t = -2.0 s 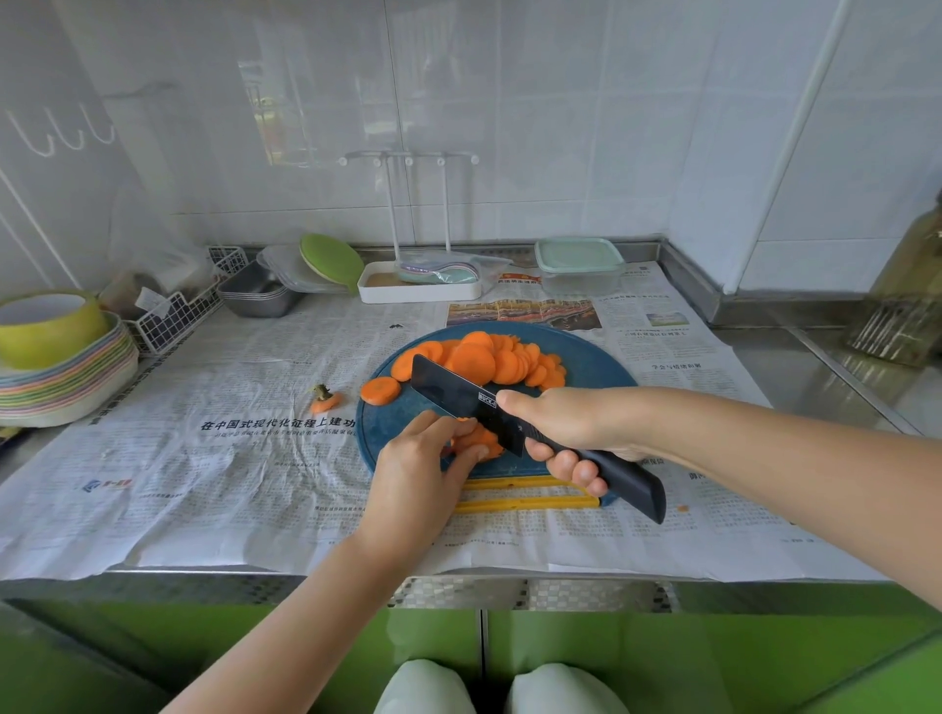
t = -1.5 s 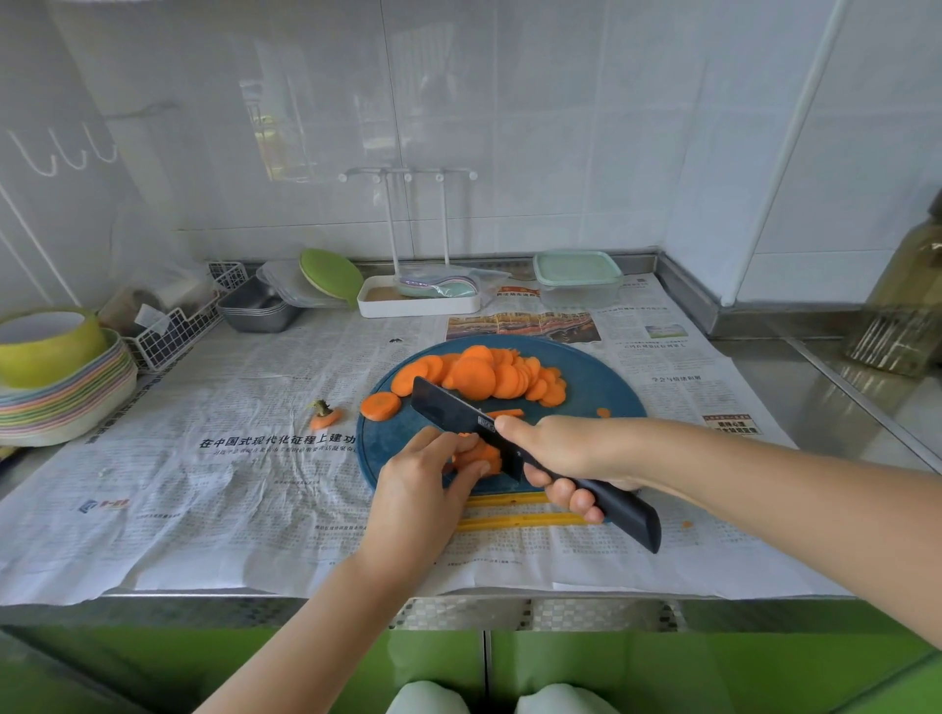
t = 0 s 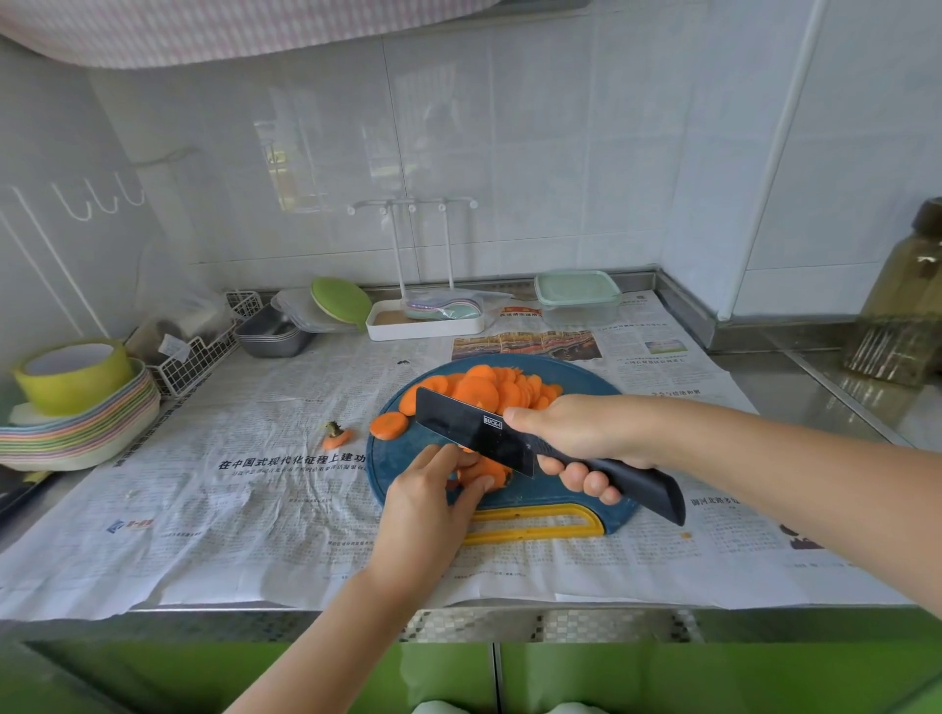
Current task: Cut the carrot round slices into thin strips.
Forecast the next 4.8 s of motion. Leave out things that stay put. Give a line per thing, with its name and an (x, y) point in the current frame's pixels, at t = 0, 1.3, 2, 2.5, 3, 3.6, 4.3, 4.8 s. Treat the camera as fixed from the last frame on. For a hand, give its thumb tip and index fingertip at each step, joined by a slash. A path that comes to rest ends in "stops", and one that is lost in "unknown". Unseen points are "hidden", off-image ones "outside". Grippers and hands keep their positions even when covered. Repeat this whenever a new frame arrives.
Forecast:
black kitchen knife: (536, 449) (526, 473) (519, 475) (541, 455) (537, 452) (538, 462) (535, 453) (531, 457)
right hand: (501, 412)/(553, 465) (494, 430)/(543, 490) (492, 441)/(536, 498) (512, 414)/(554, 474) (504, 413)/(552, 466) (501, 426)/(553, 478) (495, 418)/(548, 469) (490, 420)/(544, 473)

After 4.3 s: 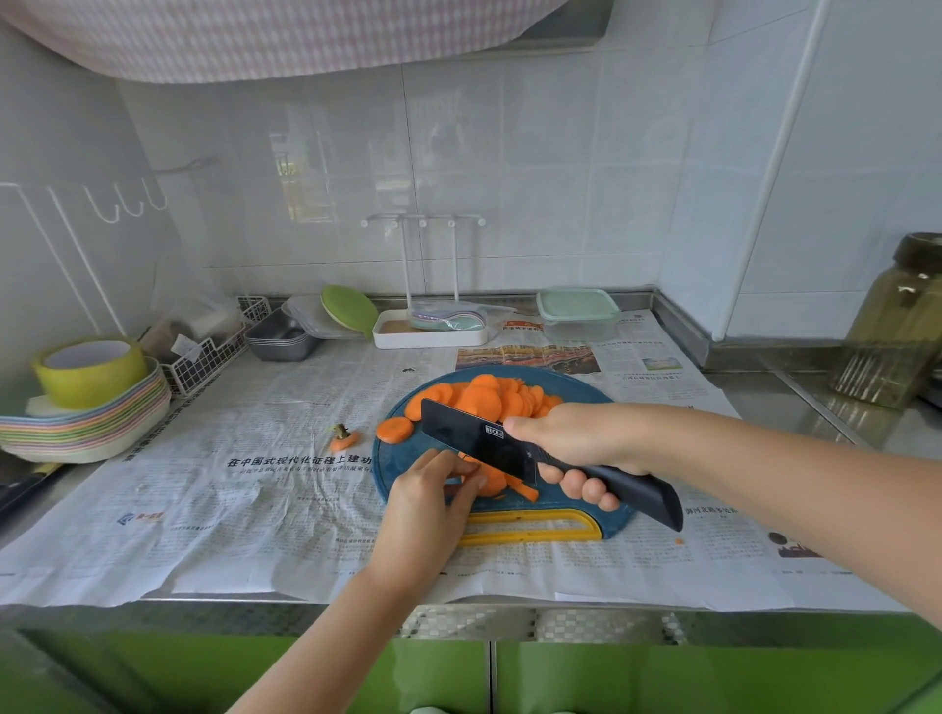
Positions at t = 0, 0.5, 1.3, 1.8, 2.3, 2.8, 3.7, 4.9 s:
black kitchen knife: (539, 458) (534, 461) (527, 465) (524, 479) (525, 480) (526, 470) (521, 481) (514, 485)
bunch of carrot slices and strips: (484, 477) (484, 478) (484, 484) (483, 486) (481, 488) (480, 484) (483, 486) (496, 450)
left hand: (479, 477)/(475, 475) (481, 479)/(478, 478) (488, 485)/(483, 481) (478, 492)/(475, 483) stops
right hand: (501, 423)/(551, 473) (496, 425)/(547, 477) (496, 433)/(547, 484) (491, 444)/(540, 501) (500, 444)/(537, 503) (498, 431)/(540, 491) (487, 443)/(536, 502) (486, 449)/(532, 510)

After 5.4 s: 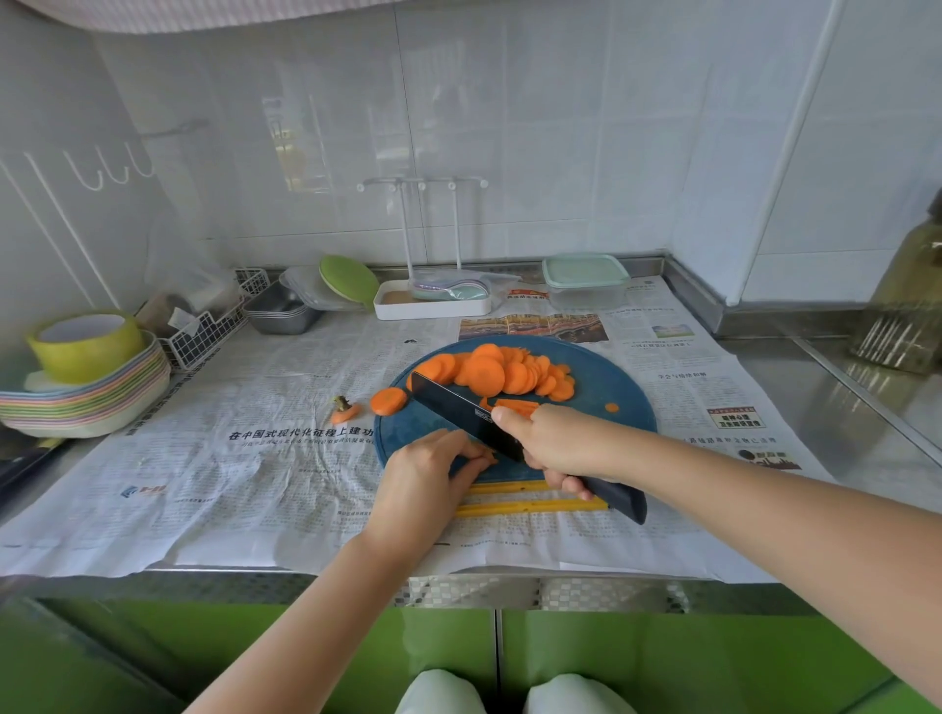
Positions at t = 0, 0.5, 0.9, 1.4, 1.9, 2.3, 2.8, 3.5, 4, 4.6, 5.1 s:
black kitchen knife: (518, 442) (542, 450) (543, 452) (534, 459) (542, 453) (542, 454) (535, 467) (540, 471) (585, 427) (576, 431) (616, 414)
bunch of carrot slices and strips: (508, 411) (514, 408) (516, 408) (513, 413) (518, 409) (518, 410) (516, 417) (518, 420) (514, 432) stops
left hand: (487, 462)/(480, 459) (482, 460)/(484, 455) (484, 465)/(486, 460) (485, 460)/(481, 462) (484, 459)/(483, 459) (483, 460)/(484, 456) (480, 464)/(480, 460) (478, 462)/(474, 466) (489, 441)/(482, 439) (540, 420)/(536, 429) (502, 378)/(498, 407)
right hand: (494, 407)/(538, 464) (511, 411)/(555, 472) (508, 414)/(556, 474) (501, 422)/(554, 479) (517, 414)/(558, 474) (510, 413)/(555, 475) (501, 431)/(552, 489) (516, 438)/(567, 499) (558, 388)/(614, 447) (555, 426)/(631, 442) (619, 415)/(684, 428)

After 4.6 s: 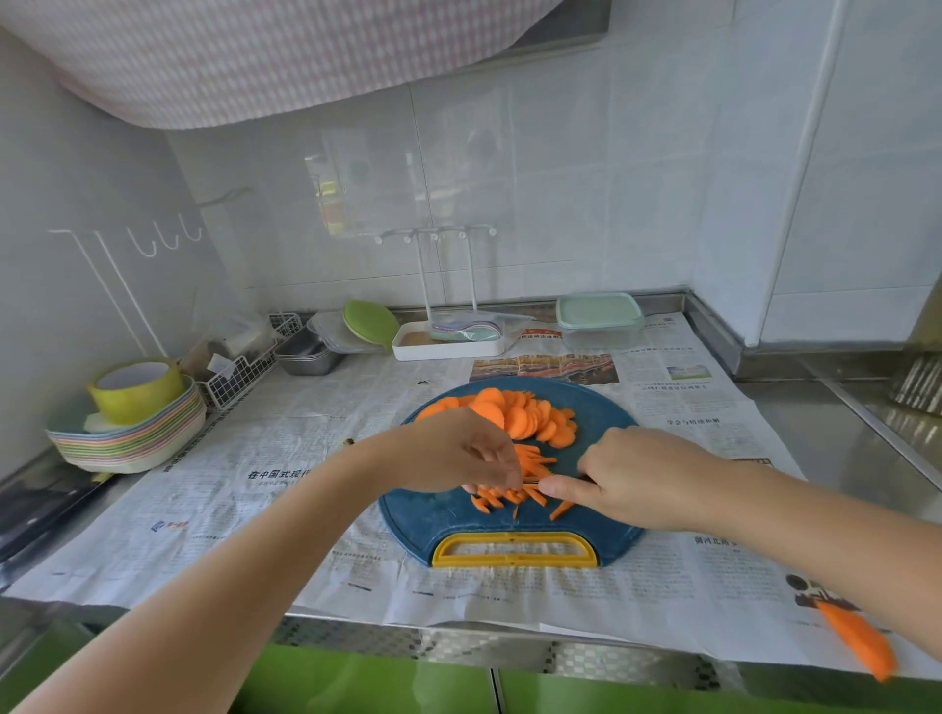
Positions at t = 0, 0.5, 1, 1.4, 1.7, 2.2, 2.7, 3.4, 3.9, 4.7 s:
black kitchen knife: (559, 487) (600, 471) (689, 410) (683, 427) (678, 427) (820, 444) (823, 445) (623, 493) (574, 518) (563, 509)
bunch of carrot slices and strips: (514, 480) (514, 480) (560, 500) (544, 489) (531, 481) (512, 463) stops
wedge-shaped carrot piece: (858, 639) (858, 639) (858, 639) (858, 639) (858, 639) (858, 639) (872, 640) (409, 502) (418, 503) (435, 513)
left hand: (522, 476)/(519, 485) (495, 429)/(491, 457) (583, 501)/(563, 489) (584, 495)/(569, 498) (521, 479)/(517, 479) (852, 639)/(852, 590) (883, 649)/(879, 624) (422, 485)/(412, 513) (400, 496)/(404, 503) (426, 526)/(410, 499)
right hand: (537, 483)/(617, 501) (598, 474)/(674, 488) (680, 400)/(756, 440) (659, 398)/(732, 452) (656, 400)/(717, 456) (788, 403)/(880, 482) (786, 406)/(872, 488) (590, 458)/(657, 522) (545, 479)/(609, 537) (537, 473)/(601, 531)

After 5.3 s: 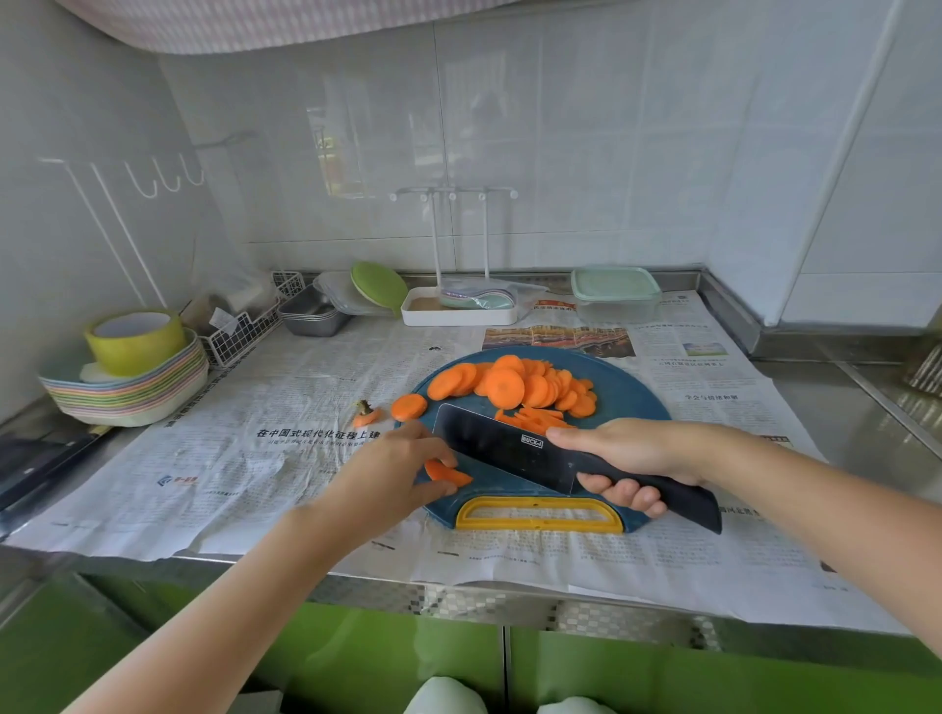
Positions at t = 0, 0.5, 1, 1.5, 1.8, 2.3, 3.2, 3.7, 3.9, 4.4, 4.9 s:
black kitchen knife: (573, 464) (573, 457) (583, 465) (581, 461) (568, 457) (561, 458) (557, 459) (544, 465) (526, 462) (546, 447) (547, 460)
wedge-shaped carrot piece: (447, 473) (473, 478) (504, 474) stops
left hand: (457, 482)/(456, 460) (473, 490)/(472, 467) (496, 478)/(506, 469) (503, 477)/(513, 470) stops
right hand: (543, 429)/(604, 480) (539, 428)/(602, 472) (549, 435)/(617, 475) (545, 429)/(613, 473) (533, 427)/(600, 471) (531, 429)/(594, 475) (528, 432)/(593, 473) (507, 437)/(574, 475) (497, 432)/(558, 472) (519, 416)/(580, 465) (518, 431)/(579, 477)

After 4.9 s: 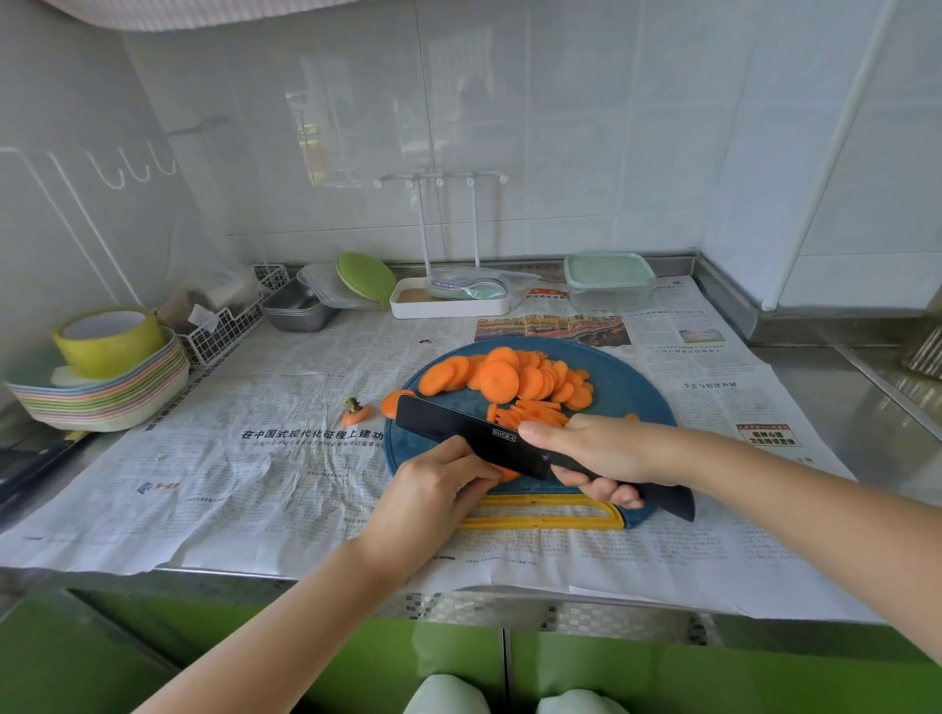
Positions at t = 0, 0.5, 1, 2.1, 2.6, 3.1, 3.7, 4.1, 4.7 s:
black kitchen knife: (545, 456) (543, 465) (537, 455) (537, 465) (580, 442) (626, 372) (673, 358) (667, 370) (663, 378)
bunch of carrot slices and strips: (527, 417) (527, 417) (527, 417) (527, 417) (527, 417) (527, 417) (527, 417) (572, 424) (556, 425)
left hand: (499, 475)/(510, 470) (499, 478)/(504, 471) (495, 472)/(501, 472) (495, 471)/(496, 472) (498, 477)/(503, 474) (478, 398)/(492, 386) (514, 385)/(499, 389) (603, 420)/(561, 386) (570, 406)/(550, 404)
right hand: (514, 427)/(578, 474) (509, 434)/(575, 481) (508, 420)/(567, 471) (500, 434)/(568, 476) (546, 406)/(609, 457) (599, 334)/(652, 394) (648, 319)/(701, 384) (645, 330)/(690, 398) (642, 338)/(685, 407)

